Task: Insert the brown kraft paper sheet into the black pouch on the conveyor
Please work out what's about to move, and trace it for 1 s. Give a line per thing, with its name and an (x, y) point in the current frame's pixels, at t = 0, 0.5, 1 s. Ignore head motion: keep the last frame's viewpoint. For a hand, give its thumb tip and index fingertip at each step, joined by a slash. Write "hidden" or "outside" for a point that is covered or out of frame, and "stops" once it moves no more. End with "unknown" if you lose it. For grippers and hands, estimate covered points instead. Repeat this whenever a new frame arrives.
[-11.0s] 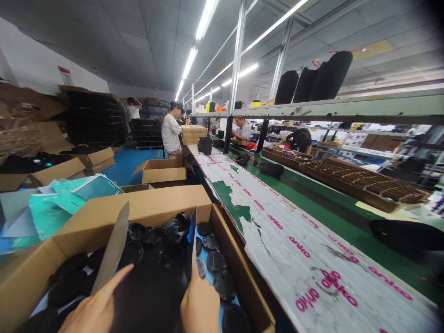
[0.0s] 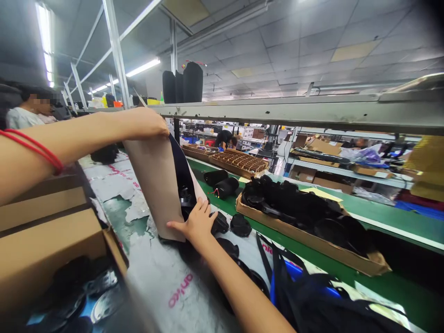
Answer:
folded brown kraft paper sheet: (160, 183) (154, 171) hidden
bunch of black plastic discs: (190, 207) (200, 223) (191, 229)
left hand: (159, 129)/(161, 137) (157, 120)/(158, 128) unknown

